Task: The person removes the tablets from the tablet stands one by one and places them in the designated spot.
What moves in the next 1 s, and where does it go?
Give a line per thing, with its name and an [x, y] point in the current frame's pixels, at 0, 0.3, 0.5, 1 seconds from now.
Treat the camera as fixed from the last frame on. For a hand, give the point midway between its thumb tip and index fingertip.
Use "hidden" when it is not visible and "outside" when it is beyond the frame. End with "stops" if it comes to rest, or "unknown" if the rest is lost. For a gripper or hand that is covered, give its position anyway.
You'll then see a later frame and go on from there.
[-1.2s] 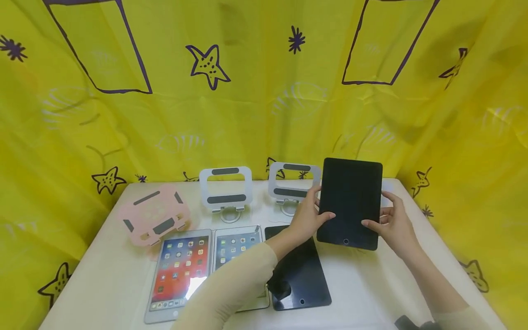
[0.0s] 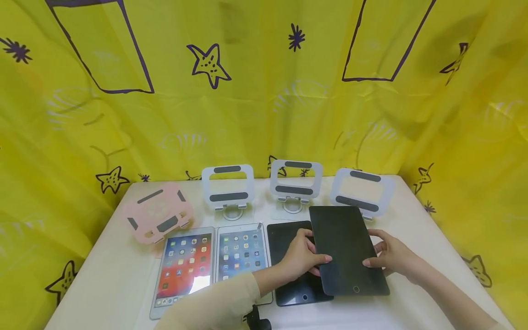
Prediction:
black tablet: [346, 249] [351, 259] [353, 262] [354, 255]
left hand: [327, 247] [330, 258] [332, 260] [335, 254]
right hand: [371, 249] [375, 258] [376, 261] [376, 254]

